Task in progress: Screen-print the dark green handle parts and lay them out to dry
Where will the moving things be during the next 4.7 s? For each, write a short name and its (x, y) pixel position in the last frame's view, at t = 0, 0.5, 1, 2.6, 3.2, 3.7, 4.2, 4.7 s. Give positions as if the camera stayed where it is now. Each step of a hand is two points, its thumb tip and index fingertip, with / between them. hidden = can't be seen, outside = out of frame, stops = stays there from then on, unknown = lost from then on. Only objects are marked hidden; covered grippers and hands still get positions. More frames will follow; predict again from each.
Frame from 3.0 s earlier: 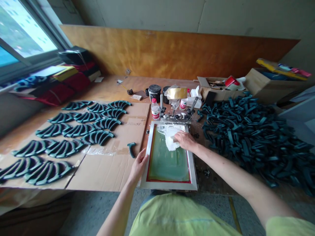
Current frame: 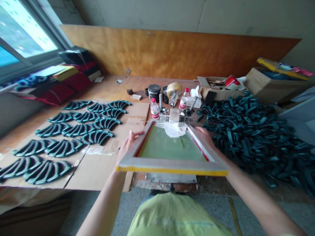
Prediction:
aluminium screen-printing frame with green mesh: (171, 147) (168, 156) (168, 156) (174, 113) (174, 113) (170, 155) stops
small white ink-covered squeegee: (175, 127) (172, 130) (172, 139) hidden hidden (175, 129) (176, 126) (172, 130)
dark green handle part: hidden hidden hidden (216, 139) (174, 143) hidden hidden hidden
left hand: (133, 132)/(143, 134) (148, 153)/(146, 147) (148, 153)/(146, 148) (119, 154)/(123, 163) (126, 127)/(130, 130) (141, 143)/(145, 142) (147, 153)/(146, 148) (147, 153)/(147, 148)
right hand: (193, 134)/(188, 129) (176, 133)/(174, 133) (178, 140)/(174, 142) (214, 142)/(215, 142) (178, 145)/(175, 145) (194, 126)/(191, 122) (177, 129)/(179, 127) (174, 133)/(175, 130)

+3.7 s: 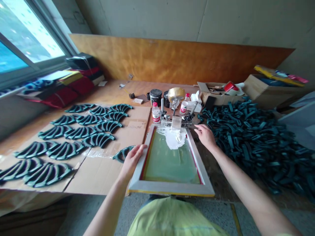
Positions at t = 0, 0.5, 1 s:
left hand: (143, 146)/(146, 146) (148, 156)/(147, 151) (148, 157)/(148, 152)
right hand: (194, 130)/(191, 126) (178, 133)/(179, 131) (175, 137)/(176, 134)

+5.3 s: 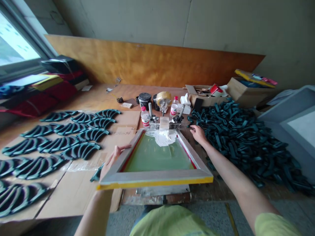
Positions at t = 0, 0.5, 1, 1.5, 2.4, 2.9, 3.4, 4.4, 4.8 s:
aluminium screen-printing frame with green mesh: (160, 154) (163, 138) (165, 125) stops
dark green handle part: hidden hidden hidden (163, 156) (162, 156) (163, 156) (165, 151) (166, 150) (198, 143)
white tissue: hidden hidden (186, 125) (160, 148) (159, 149) (159, 150) (164, 139) (183, 122) (183, 122)
right hand: (191, 130)/(189, 127) (181, 125)/(180, 123) (185, 125)/(186, 126) (163, 150)/(164, 151) (161, 148)/(161, 149) (163, 148)/(161, 150) (168, 142)/(166, 143) (173, 151)/(171, 150) (199, 145)/(197, 145)

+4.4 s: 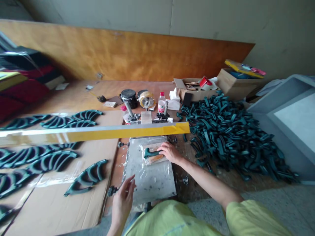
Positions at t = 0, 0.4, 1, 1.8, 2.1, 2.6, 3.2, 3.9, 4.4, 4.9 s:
aluminium screen-printing frame with green mesh: (118, 134) (118, 134) (118, 134) (118, 134) (126, 161) (139, 174) (140, 172) (132, 150) (132, 129) (132, 129)
small white ink-covered squeegee: (151, 131) (151, 131) (151, 131) (151, 131) (151, 131) (149, 137) (148, 150) hidden hidden hidden
dark green handle part: (151, 153) (186, 141) (176, 136) (180, 143) stops
dark green handle part: hidden hidden hidden (142, 161) hidden hidden hidden (139, 163) (142, 161) (125, 180)
left hand: (134, 182)/(134, 177) (131, 187)/(130, 183) (122, 186)/(124, 183) (63, 141)/(82, 132) (64, 157)/(96, 151) (114, 178)/(116, 170) (115, 179)/(116, 174) (68, 150)/(93, 145) (129, 170)/(137, 168) (143, 170)/(151, 169)
right hand: (159, 153)/(157, 152) (187, 143)/(186, 143) (177, 139)/(175, 135) (148, 173)/(142, 165) (171, 139)/(168, 137) (151, 139)/(149, 137) (154, 151)/(151, 154) (170, 131)/(170, 128) (157, 153)/(157, 155) (147, 170)/(146, 171)

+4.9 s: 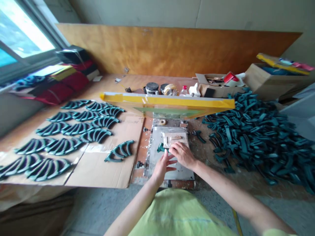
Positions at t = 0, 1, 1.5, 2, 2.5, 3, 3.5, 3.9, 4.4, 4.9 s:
aluminium screen-printing frame with green mesh: (168, 108) (168, 108) (168, 108) (168, 108) (168, 108) (168, 108) (170, 117) (173, 109) stops
dark green handle part: (128, 147) (128, 147) (129, 145) (102, 151) (97, 153) stops
dark green handle part: (123, 149) (123, 149) (123, 147) (96, 151) (91, 153) stops
dark green handle part: (117, 153) (117, 153) (117, 149) (89, 150) (85, 152) stops
dark green handle part: (112, 158) (112, 158) (110, 155) (81, 151) (79, 153) stops
dark green handle part: (164, 149) (107, 163) (103, 163) (74, 155) stops
dark green handle part: hidden (213, 138) (208, 138) (201, 139) (177, 140) (171, 138) (173, 140) (172, 137) (165, 148) (160, 153)
left hand: (168, 150)/(173, 152) (113, 159)/(114, 163) (130, 150)/(123, 152) (99, 157)/(94, 154) (113, 155)/(107, 151) (124, 114)/(130, 115) (125, 113)/(134, 119) (150, 132)/(153, 138) (165, 145)/(166, 147) unknown
right hand: (171, 152)/(168, 153) (212, 141)/(211, 133) unknown

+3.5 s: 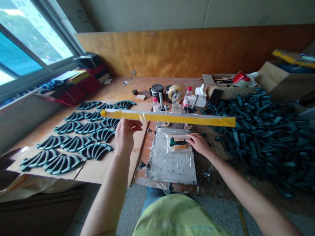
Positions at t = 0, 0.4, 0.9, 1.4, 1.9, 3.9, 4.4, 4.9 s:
aluminium screen-printing frame with green mesh: (170, 119) (172, 112) stops
dark green handle part: (176, 142) (175, 139) (166, 150) (162, 155) (159, 159) (161, 166) stops
white tissue: hidden hidden hidden hidden (201, 118) (195, 171) (194, 173) (195, 163)
clear plastic bottle with red cap and label: (156, 105) (156, 105) (156, 105) (156, 105) (156, 105) (156, 105) (147, 125) (136, 153)
left hand: (126, 115)/(136, 121) (151, 134)/(154, 140) (166, 148)/(168, 150) unknown
right hand: (188, 140)/(185, 135) (182, 144)/(180, 142) (185, 151)/(181, 148) (195, 116)/(193, 114) (201, 118)/(203, 121) (195, 167)/(196, 167) (196, 169)/(196, 170) (199, 160)/(196, 162)

